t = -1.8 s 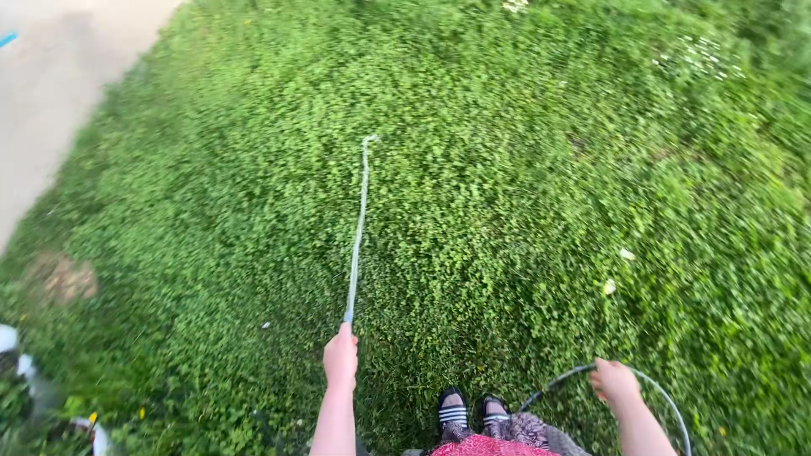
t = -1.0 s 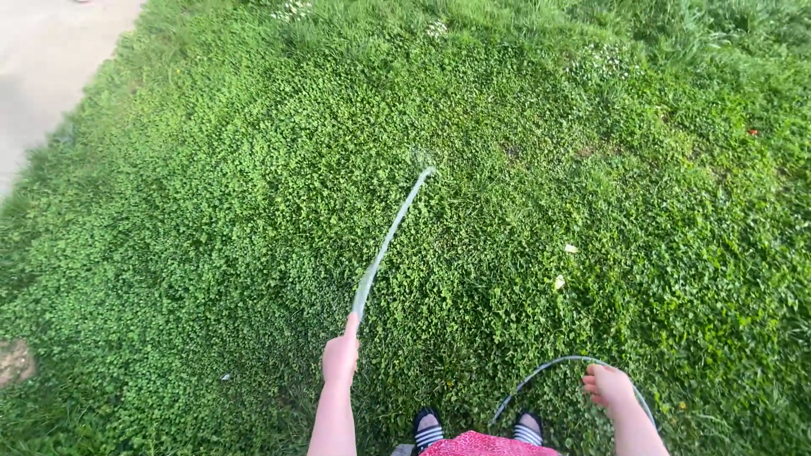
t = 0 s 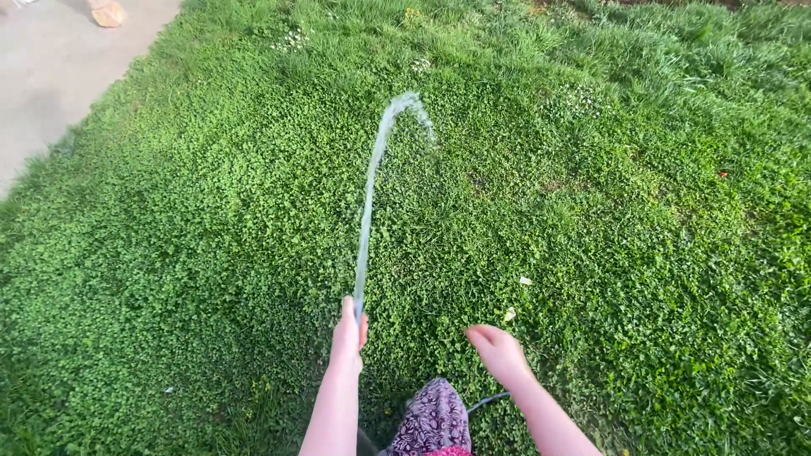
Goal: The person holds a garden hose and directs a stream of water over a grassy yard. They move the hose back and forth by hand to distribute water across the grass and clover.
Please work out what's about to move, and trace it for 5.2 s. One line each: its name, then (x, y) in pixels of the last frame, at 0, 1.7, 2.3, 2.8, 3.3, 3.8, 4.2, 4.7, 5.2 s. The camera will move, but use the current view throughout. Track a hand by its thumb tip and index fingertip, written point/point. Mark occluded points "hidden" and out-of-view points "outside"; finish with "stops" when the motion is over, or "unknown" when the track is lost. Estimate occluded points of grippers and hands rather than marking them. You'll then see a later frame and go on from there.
grey garden hose: (487, 402) (554, 77) (564, 16) outside (527, 11) (508, 5) (502, 2) (509, 1) outside
left hand: (350, 297)/(370, 318) (466, 87)/(466, 99) outside outside (438, 24)/(428, 30) outside outside outside outside
right hand: (468, 333)/(466, 330) (608, 37)/(599, 48) (596, 17)/(592, 21) outside/(557, 0) outside outside outside outside outside

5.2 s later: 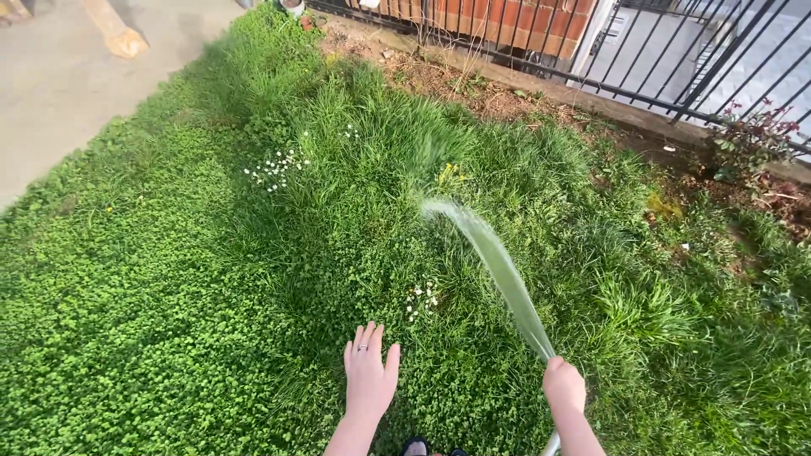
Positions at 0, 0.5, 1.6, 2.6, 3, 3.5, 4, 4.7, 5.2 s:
grey garden hose: (553, 445) (536, 434) (474, 426) (454, 416) (473, 422) (504, 440) outside outside outside
left hand: (395, 342)/(381, 325) (397, 335)/(387, 317) (368, 335)/(345, 311) (350, 339)/(328, 318) (352, 341)/(332, 321) (371, 335)/(356, 314) (409, 339)/(403, 318) (470, 357)/(460, 332) (497, 369)/(488, 342)
right hand: (559, 359)/(547, 381) (540, 342)/(529, 364) (483, 307)/(474, 331) (463, 296)/(454, 317) (493, 312)/(482, 335) (539, 341)/(530, 360) (589, 402)/(573, 417) outside outside

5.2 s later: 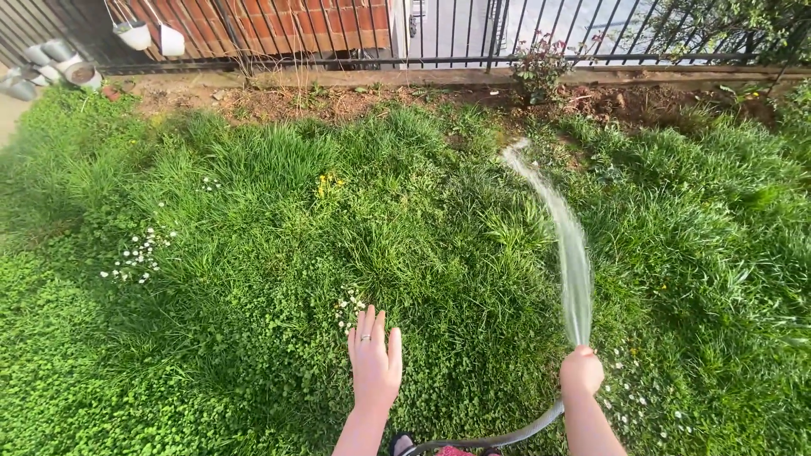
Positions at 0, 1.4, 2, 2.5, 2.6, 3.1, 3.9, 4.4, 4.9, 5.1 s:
grey garden hose: (520, 434) (528, 432) (542, 437) (564, 451) (559, 447) outside outside outside outside outside
left hand: (394, 329)/(383, 311) (425, 335)/(411, 316) (435, 345)/(419, 326) (443, 375)/(424, 356) (441, 376)/(424, 357) (432, 401)/(416, 375) outside/(413, 433) outside/(431, 434) outside/(517, 450) outside/(524, 453)
right hand: (581, 354)/(584, 361) (598, 347)/(593, 358) (608, 347)/(598, 361) (602, 379)/(610, 375) (610, 371)/(614, 376) (619, 399)/(615, 419) (596, 445)/outside outside outside outside

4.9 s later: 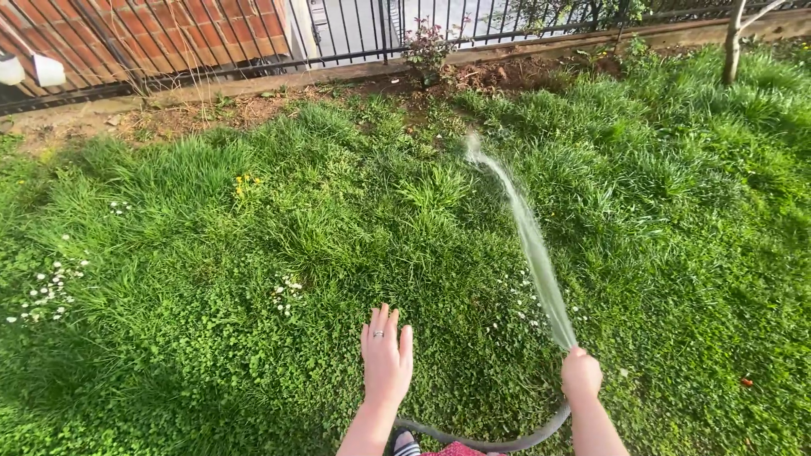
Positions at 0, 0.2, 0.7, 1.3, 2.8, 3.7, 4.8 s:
grey garden hose: (509, 445) (519, 444) (512, 425) (509, 419) (512, 419) (516, 419) (514, 434)
right hand: (580, 349)/(575, 368) (590, 354)/(588, 366) (597, 341)/(585, 359) (621, 355)/(603, 368) (629, 359)/(612, 373) (627, 382)/(643, 377) (608, 373)/(615, 378)

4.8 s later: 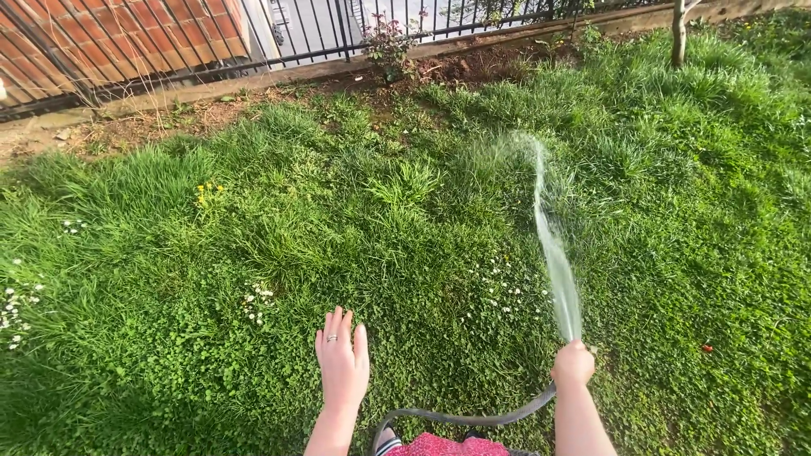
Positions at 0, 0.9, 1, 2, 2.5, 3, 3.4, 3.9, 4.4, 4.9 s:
grey garden hose: (484, 421) (527, 434) (527, 433) (513, 417) (470, 425) (478, 412) (450, 435) (487, 455) outside outside
left hand: (359, 326)/(350, 312) (363, 327)/(353, 312) (363, 327)/(353, 313) (344, 342)/(333, 327) (323, 352)/(312, 337) (303, 356)/(295, 341) (305, 349)/(299, 335) (359, 359)/(351, 343) (432, 419)/(416, 400) (448, 414)/(430, 392)
right hand: (569, 352)/(575, 357) (562, 359)/(566, 351) (562, 353)/(567, 350) (529, 342)/(529, 327) (493, 317)/(499, 315) (468, 318)/(475, 321) (506, 338)/(510, 345) (579, 370)/(577, 382) (620, 440)/(634, 429) (651, 431)/(660, 414)

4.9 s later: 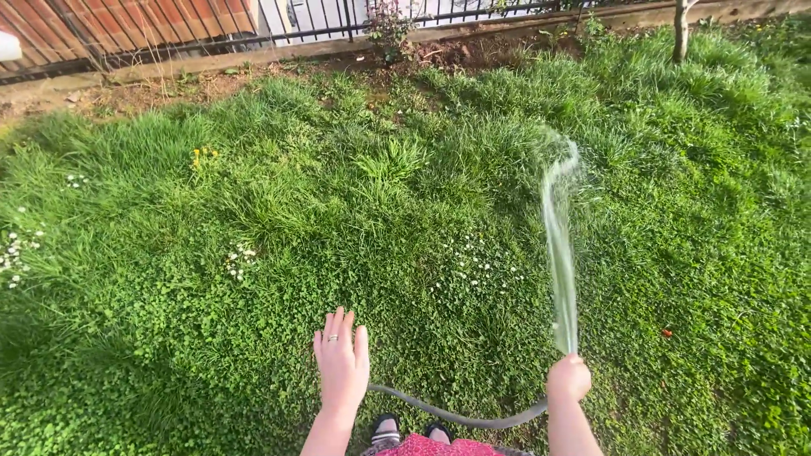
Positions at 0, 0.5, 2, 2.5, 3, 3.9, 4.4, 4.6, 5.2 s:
grey garden hose: (475, 422) (459, 404) (456, 399) (457, 399) (457, 408) (492, 440) (478, 437) (469, 434) (458, 435)
left hand: (361, 326)/(353, 312) (348, 318)/(339, 303) (344, 297)/(340, 285) (344, 300)/(340, 286) (343, 302)/(339, 290) (339, 305)/(334, 292) (343, 304)/(337, 292) (342, 305)/(337, 292) (341, 312)/(338, 300)
right hand: (573, 380)/(584, 367) (577, 348)/(565, 362) (574, 377)/(587, 379) (590, 374)/(574, 378) (578, 369)/(569, 380) (540, 357)/(543, 372) (551, 357)/(551, 366) (551, 354)/(552, 363) (535, 343)/(541, 353)

